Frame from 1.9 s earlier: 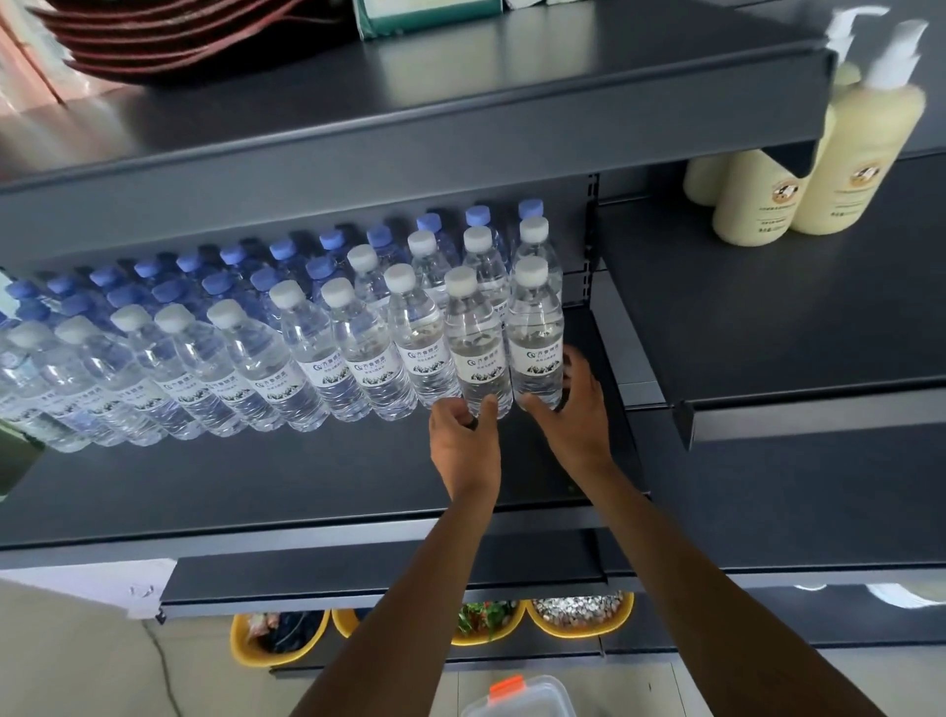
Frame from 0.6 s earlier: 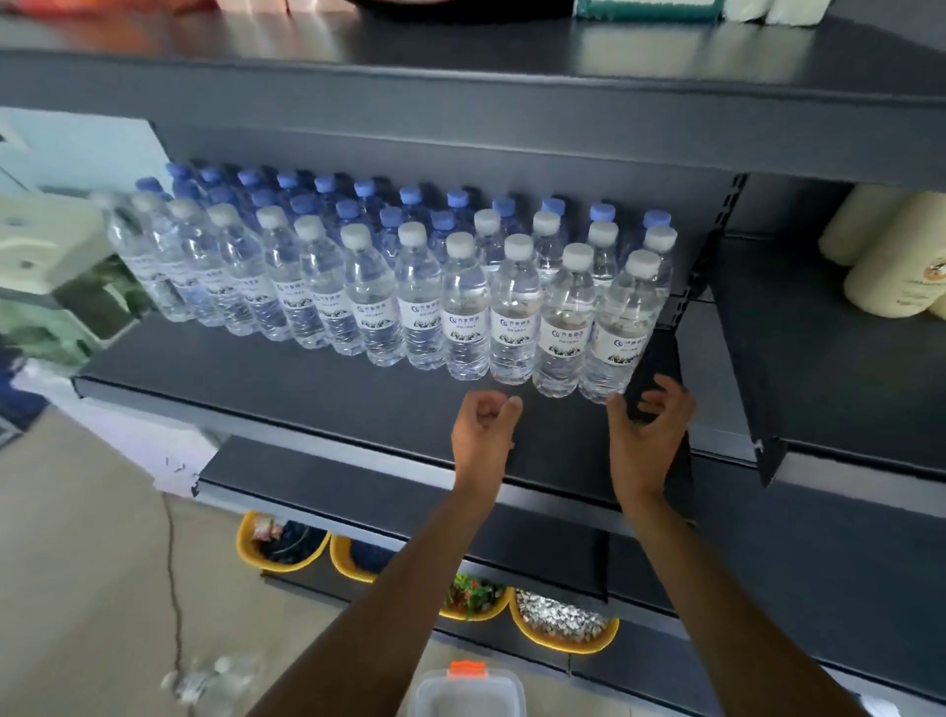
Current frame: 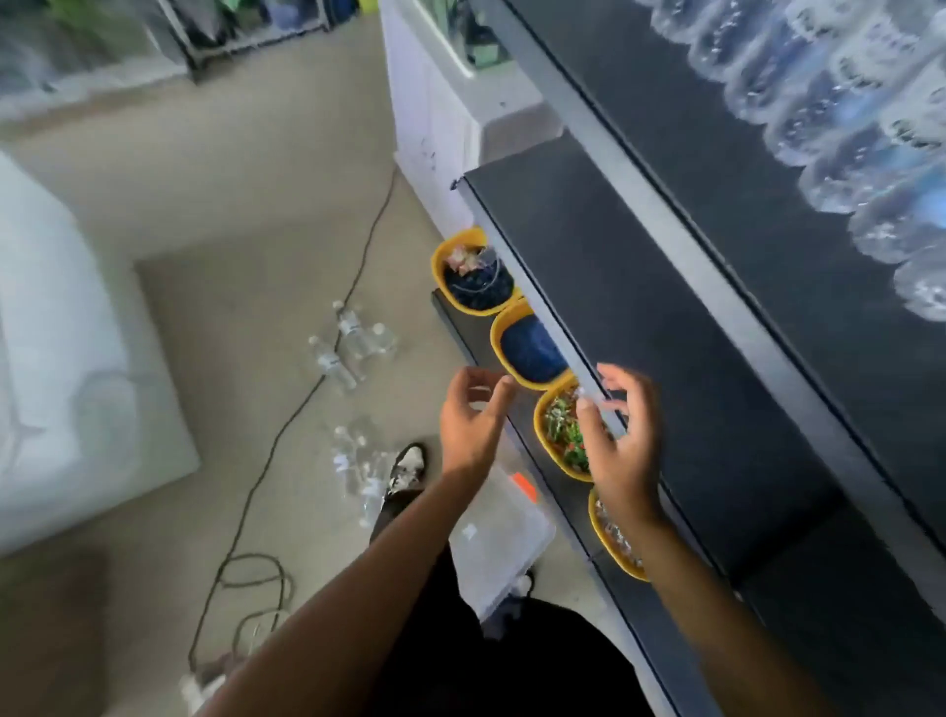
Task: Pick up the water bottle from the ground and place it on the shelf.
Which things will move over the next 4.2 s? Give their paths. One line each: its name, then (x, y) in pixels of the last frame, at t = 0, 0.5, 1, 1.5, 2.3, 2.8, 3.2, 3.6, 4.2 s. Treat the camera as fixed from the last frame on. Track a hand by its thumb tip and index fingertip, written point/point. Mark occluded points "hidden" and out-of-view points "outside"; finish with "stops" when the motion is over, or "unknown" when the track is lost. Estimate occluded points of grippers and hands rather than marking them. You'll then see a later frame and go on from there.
clear water bottle with white cap: (334, 364) (334, 364) (319, 350) (309, 330) (310, 23) outside outside outside outside
clear water bottle with white cap: (380, 342) (380, 342) (380, 338) (370, 319) (483, 72) outside outside (756, 13) outside
left hand: (509, 376)/(501, 386) (353, 392)/(341, 402) (355, 369)/(330, 379) (345, 357)/(345, 360) (405, 209)/(392, 161) (656, 75)/(629, 11) (634, 55)/outside (670, 33)/outside outside
right hand: (588, 399)/(599, 370) (401, 392)/(411, 375) (372, 350)/(391, 327) (363, 317)/(373, 308) (469, 50)/(490, 15) outside outside (660, 111)/(733, 41) (631, 73)/(692, 66)

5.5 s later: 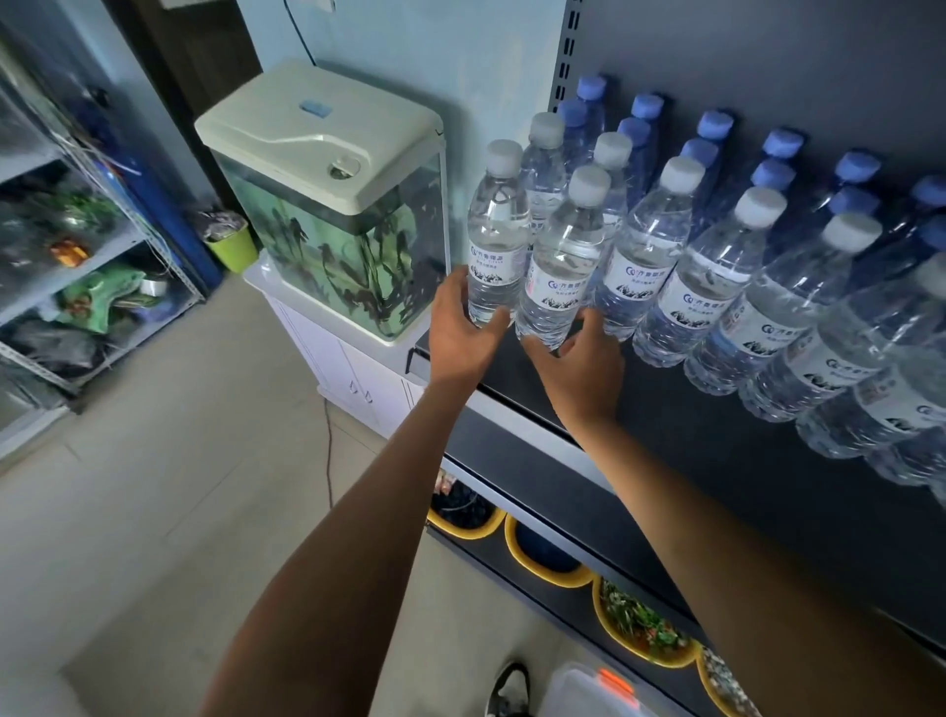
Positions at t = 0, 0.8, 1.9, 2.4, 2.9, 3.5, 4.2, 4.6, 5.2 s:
clear water bottle with white cap: outside outside outside outside outside outside (359, 543) (610, 319) (675, 327)
clear water bottle with white cap: outside outside outside outside outside (393, 711) (454, 540) (730, 354) (750, 370)
left hand: (511, 305)/(473, 271) (507, 329)/(449, 292) outside outside outside outside (427, 528)/(386, 488) (622, 377)/(587, 307) (680, 384)/(621, 319)
right hand: (524, 333)/(566, 327) (542, 366)/(569, 347) outside/(440, 703) outside outside (390, 707)/(399, 671) (478, 608)/(473, 508) (636, 459)/(694, 350) (652, 418)/(734, 364)

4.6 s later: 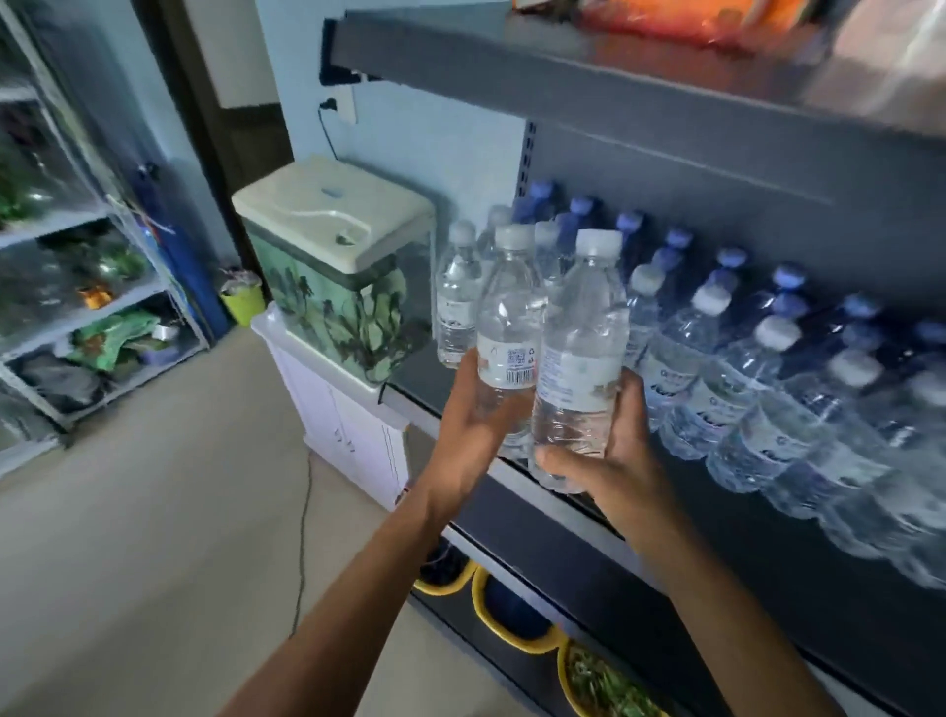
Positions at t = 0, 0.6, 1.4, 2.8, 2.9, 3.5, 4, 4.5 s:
clear water bottle with white cap: (508, 340) (575, 360) (562, 367) (550, 345) stops
clear water bottle with white cap: (579, 362) (638, 400) (623, 386) (604, 368) stops
left hand: (532, 393)/(509, 341) (595, 413)/(550, 360) (556, 424)/(546, 373) (549, 403)/(518, 386) (549, 400)/(516, 388) (539, 397)/(510, 377) (540, 399)/(515, 388) (492, 534)/(468, 522)
right hand: (538, 456)/(580, 372) (576, 444)/(641, 401) (578, 434)/(629, 396) (574, 430)/(609, 393) (576, 429)/(605, 394) (556, 414)/(597, 411) (548, 409)/(596, 399) (573, 471)/(592, 444)

